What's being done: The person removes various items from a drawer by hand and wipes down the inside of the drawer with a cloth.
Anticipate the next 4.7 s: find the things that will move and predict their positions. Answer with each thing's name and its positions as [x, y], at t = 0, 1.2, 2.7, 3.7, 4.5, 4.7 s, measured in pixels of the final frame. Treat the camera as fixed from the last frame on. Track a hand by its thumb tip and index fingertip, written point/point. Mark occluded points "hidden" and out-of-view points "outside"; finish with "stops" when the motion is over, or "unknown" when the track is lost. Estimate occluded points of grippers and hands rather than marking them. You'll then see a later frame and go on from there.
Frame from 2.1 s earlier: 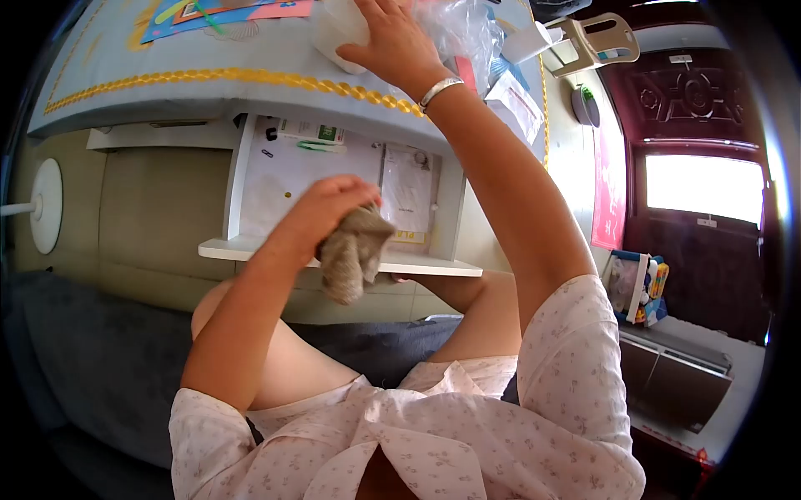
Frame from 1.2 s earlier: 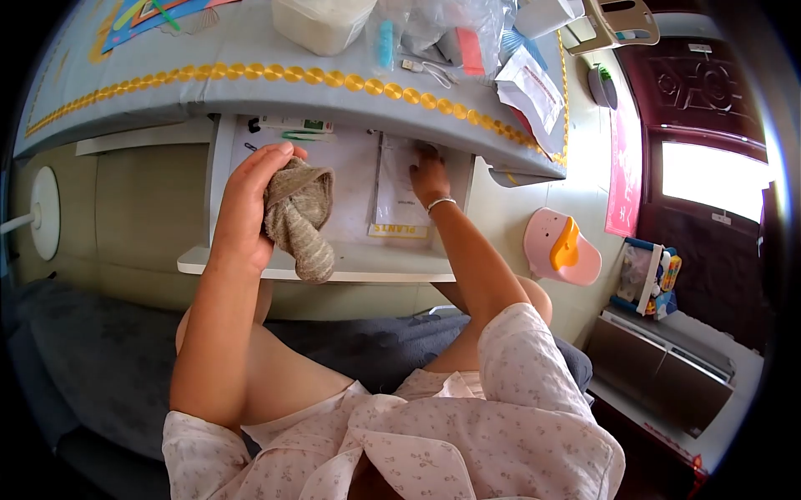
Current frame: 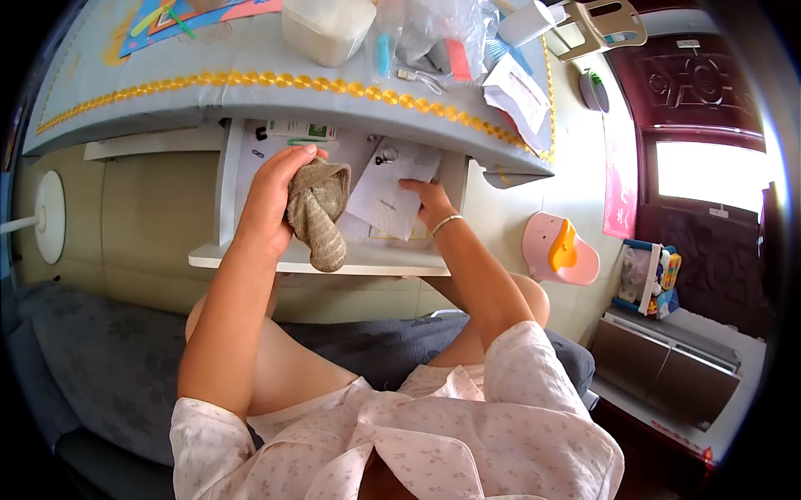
gray-brown cloth: [318, 210] [286, 187] [309, 184] [339, 238] [369, 223] [384, 233]
white booklet in clear plastic sleeve: [392, 187] [367, 224] [202, 68] stops
PLANTS sunflower packet: [392, 234] [392, 234] [399, 219] [419, 202] [410, 178] [415, 200]
left hand: [309, 145]/[319, 154] [252, 141]/[263, 140] [277, 147]/[287, 143] [371, 191]/[375, 191] [384, 199]/[382, 189] [379, 214]/[394, 195]
right hand: [401, 182]/[409, 173] [396, 199]/[384, 177] [412, 226]/[414, 206] [438, 201]/[428, 205] [462, 181]/[470, 159] [452, 190]/[439, 191]

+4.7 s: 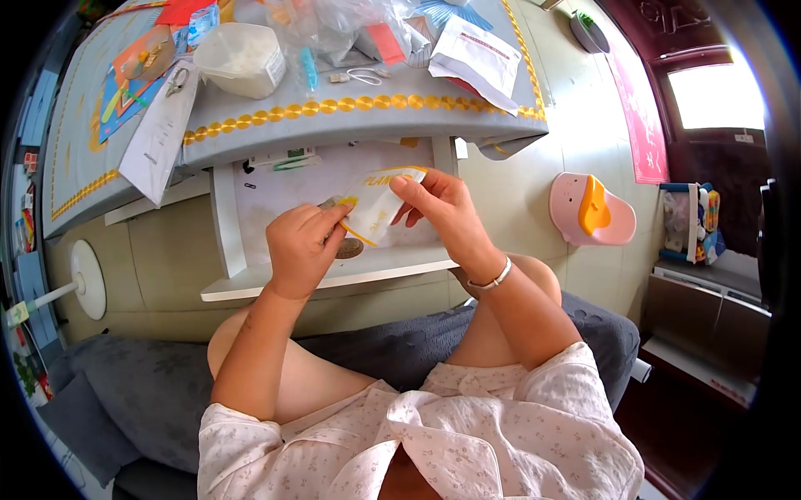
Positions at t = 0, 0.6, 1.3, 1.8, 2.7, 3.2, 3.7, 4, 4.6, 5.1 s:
gray-brown cloth: [345, 245] [336, 238] [309, 226] [277, 214] [278, 214] [275, 214] [268, 212] [271, 213] [319, 253] [319, 238]
PLANTS sunflower packet: [378, 203] [477, 107] [477, 53] stops
small zip bag with teal item: hidden hidden hidden hidden hidden hidden [410, 160] [389, 173] [354, 196] [353, 191]
left hand: [339, 227]/[345, 205] [343, 211]/[332, 182] [280, 181]/[282, 180] [246, 182]/[251, 180] [248, 186]/[254, 181] [241, 184]/[248, 179] [235, 181]/[241, 179] [238, 180]/[244, 178] [334, 219]/[335, 213] [324, 209]/[321, 202]
right hand: [395, 187]/[389, 190] [525, 127]/[522, 117] [455, 183]/[454, 178] [394, 178]/[394, 175] [379, 151]/[380, 135] [393, 181]/[379, 158] [412, 173]/[411, 148] [397, 175]/[393, 161] [363, 202]/[358, 187] [390, 177]/[368, 180]

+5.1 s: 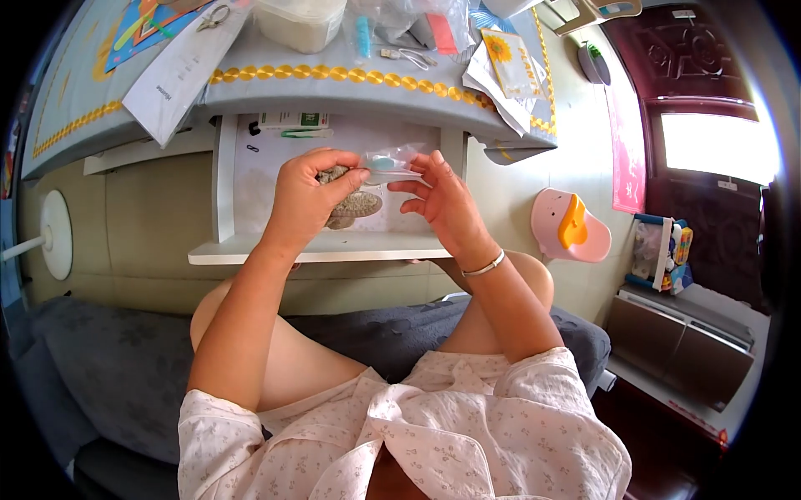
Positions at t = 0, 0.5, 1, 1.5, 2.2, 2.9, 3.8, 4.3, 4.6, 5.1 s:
gray-brown cloth: [352, 204] [358, 207] [355, 212] [355, 214] [309, 184] [310, 183] [331, 202] [323, 196] [318, 190] [317, 190]
small zip bag with teal item: [388, 164] [394, 162] [397, 165] [452, 119] [466, 58] stops
yellow roll in clear wrapping: [376, 168] [376, 168] [376, 168] [376, 168] [376, 168] [374, 167] [476, 111] [492, 67] stops
left hand: [364, 175]/[360, 167] [374, 174]/[366, 168] [367, 161]/[369, 181] [366, 161]/[374, 173] [294, 129]/[304, 131] [294, 133]/[302, 134] [333, 147]/[337, 151] [322, 141]/[326, 146] [310, 137]/[316, 140] [312, 137]/[316, 140]
right hand: [433, 156]/[405, 156] [433, 160]/[417, 161] [419, 164]/[415, 162] [473, 114]/[467, 108] [392, 172]/[387, 155] [377, 180]/[381, 152] [473, 130]/[488, 96] [489, 92]/[510, 69] [407, 179]/[412, 174] [398, 182]/[403, 178]

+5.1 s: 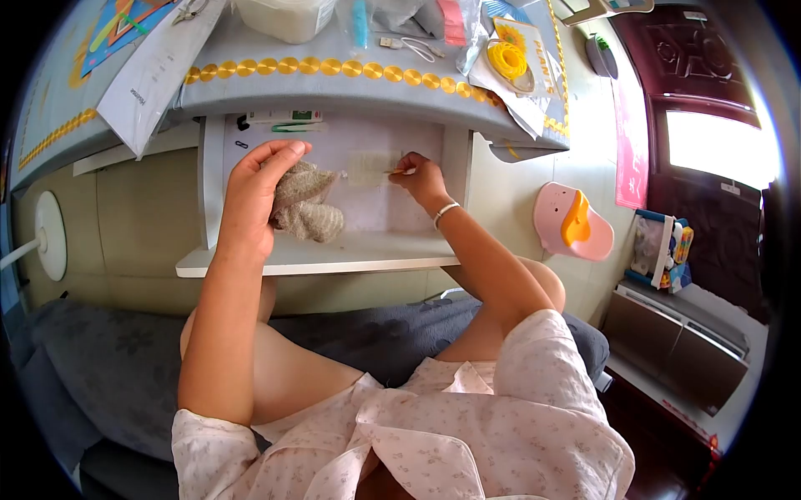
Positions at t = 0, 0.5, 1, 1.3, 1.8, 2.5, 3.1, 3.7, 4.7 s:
gray-brown cloth: [305, 204] [331, 234] [333, 234] [309, 212] [302, 207] [318, 213] [318, 196] hidden [406, 143]
small orange patch: [397, 172] [386, 172] [374, 183] [389, 168] [375, 169] [531, 122] [530, 56] stops
small white printed sheet: [370, 170] [370, 170] [370, 170] [370, 170] [364, 171] [534, 131] [522, 52] stops
left hand: [299, 144]/[304, 146] [357, 185]/[354, 189] [361, 193]/[358, 195] [317, 153]/[322, 161] [305, 151]/[310, 156] [322, 154]/[325, 156] [309, 139]/[317, 146] [425, 250]/[406, 217] [390, 269]/[388, 251]
right hand: [397, 180]/[402, 176] [399, 189]/[412, 188] [393, 183]/[387, 171] [400, 174]/[401, 166] [380, 172]/[385, 163] [534, 131]/[522, 132] [530, 92]/[530, 79] [405, 249]/[405, 229] [417, 103]/[430, 84]

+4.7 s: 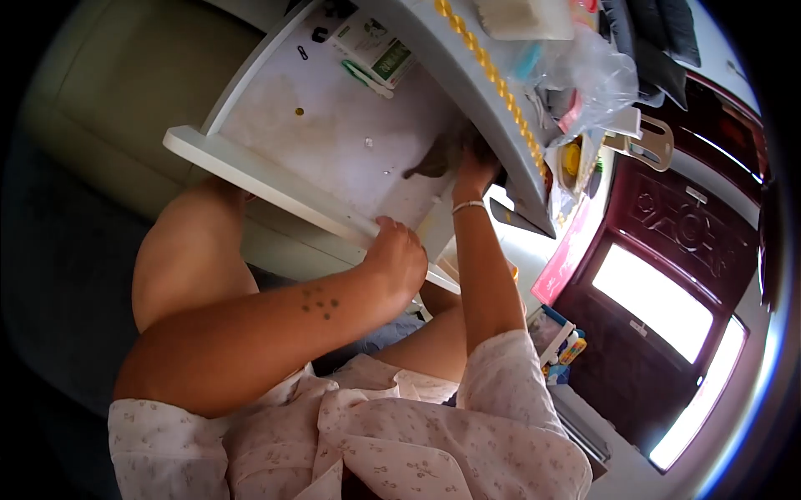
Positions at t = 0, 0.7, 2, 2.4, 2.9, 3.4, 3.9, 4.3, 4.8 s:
gray-brown cloth: [437, 156] [426, 153] [432, 163] [432, 163] [432, 163] [432, 163] [432, 163] [432, 163] [395, 163]
small white cap: hidden hidden hidden [422, 205] [474, 227] [487, 226] [559, 194] [552, 170] hidden
left hand: [399, 264]/[403, 246] [384, 271]/[387, 265] [388, 264]/[401, 243] [384, 266]/[393, 255] [471, 221]/[467, 213] [484, 223]/[481, 220] [460, 238]/[457, 229] [409, 274]/[411, 254] [401, 282]/[402, 270]
right hand: [472, 133]/[487, 125] [450, 156]/[440, 137] [416, 229]/[419, 230] [427, 213]/[424, 210] [469, 238]/[477, 221] [499, 232]/[485, 223] [557, 198]/[566, 191] [508, 194]/[518, 180] [402, 182]/[399, 172]

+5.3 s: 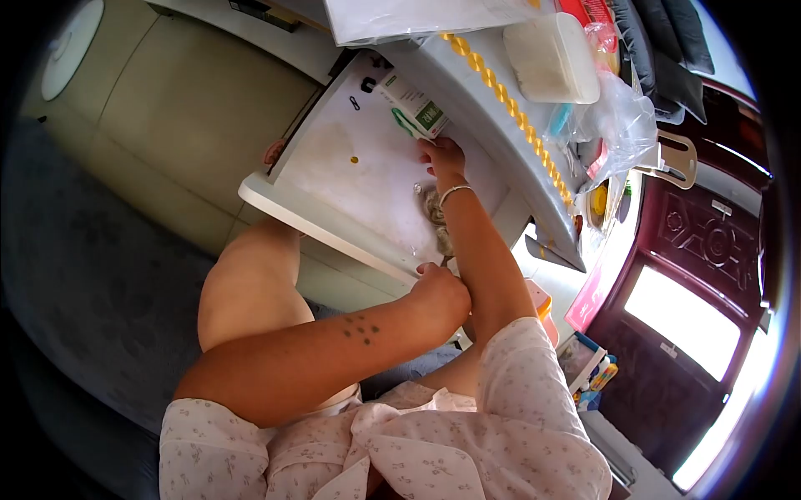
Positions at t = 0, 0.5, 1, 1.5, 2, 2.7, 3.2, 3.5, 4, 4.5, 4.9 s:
green and white plastic tweezers: [409, 127] [422, 145] [427, 152] [534, 138] stops
green and white medicine box: [413, 105] [413, 105] [413, 105] [413, 105] [410, 103] [428, 170] [496, 247] [508, 252] [517, 259] [527, 245] [525, 240]
left hand: [434, 314]/[441, 309] [436, 310]/[442, 305] [442, 310]/[443, 302] [444, 316]/[446, 303] [430, 318]/[437, 310] [429, 317]/[437, 309] [439, 322]/[445, 297] [469, 240]/[459, 231] [519, 257]/[505, 245] [527, 249]/[518, 238] [521, 242]/[513, 224]
right hand: [417, 140]/[422, 142] [439, 164]/[431, 168] [461, 176]/[447, 177] [563, 172]/[575, 166] [438, 115]/[439, 120] [454, 169]/[442, 168] [544, 260]/[523, 247] [569, 269]/[547, 254] [579, 252]/[554, 233] [585, 251]/[566, 232] [580, 252]/[565, 232]

